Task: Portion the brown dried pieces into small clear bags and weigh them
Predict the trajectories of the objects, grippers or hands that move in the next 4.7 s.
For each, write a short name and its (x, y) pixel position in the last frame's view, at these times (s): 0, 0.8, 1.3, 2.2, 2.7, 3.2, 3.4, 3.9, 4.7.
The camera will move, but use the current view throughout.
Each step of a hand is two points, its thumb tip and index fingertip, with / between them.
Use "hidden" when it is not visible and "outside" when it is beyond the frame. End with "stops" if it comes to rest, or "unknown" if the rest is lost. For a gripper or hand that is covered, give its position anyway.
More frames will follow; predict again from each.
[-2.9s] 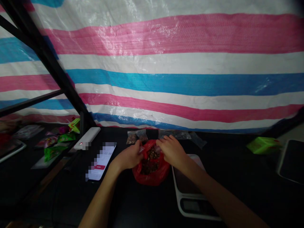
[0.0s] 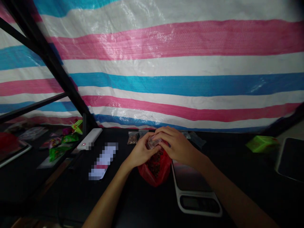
red plastic bag of brown dried pieces: (155, 165) (155, 165) (152, 159) (159, 163) (160, 163) (160, 164) (160, 165) (153, 169) (153, 169)
small clear plastic scoop cup: (154, 141) (158, 140) (155, 162) (163, 161) (163, 158) (159, 163) (158, 163) (161, 154) (148, 176)
small clear zip bag: (149, 146) (150, 145) (140, 178) (139, 183) (140, 180) (141, 180) (141, 180) (135, 177) (144, 180)
left hand: (161, 146)/(159, 136) (160, 147)/(159, 139) (148, 170)/(143, 169) (149, 176)/(142, 173) (149, 174)/(141, 169) (151, 173)/(143, 167) (150, 171)/(143, 166) (142, 170)/(134, 164) (156, 172)/(149, 166)
right hand: (161, 142)/(152, 141) (162, 140)/(155, 138) (160, 164)/(154, 163) (169, 162)/(161, 159) (169, 160)/(162, 159) (164, 163)/(157, 161) (163, 165)/(156, 164) (163, 159)/(155, 154) (154, 176)/(140, 174)

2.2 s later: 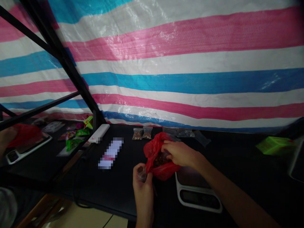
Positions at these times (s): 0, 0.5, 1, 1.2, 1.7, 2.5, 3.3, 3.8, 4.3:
red plastic bag of brown dried pieces: (160, 156) (161, 157) (161, 157) (160, 157) (153, 160) stops
small clear plastic scoop cup: (165, 156) (165, 154) (161, 158) (160, 158) (163, 149) (149, 167) (159, 162) (159, 159) (153, 158)
small clear zip bag: (142, 174) (143, 171) (144, 171) (143, 171) (138, 168) (146, 171) (145, 182) (150, 181) hidden
left hand: (151, 168)/(145, 166) (151, 167)/(144, 162) (153, 166)/(146, 160) (152, 164)/(146, 160) (145, 163)/(138, 157) (157, 165)/(151, 160) (153, 176)/(145, 173) (160, 174)/(149, 169) unknown
right hand: (171, 157)/(163, 154) (171, 156)/(164, 154) (166, 158)/(159, 156) (165, 160)/(158, 158) (165, 154)/(158, 149) (155, 168)/(142, 165) (166, 164)/(157, 163) (165, 163)/(158, 162) (158, 160)/(152, 157)

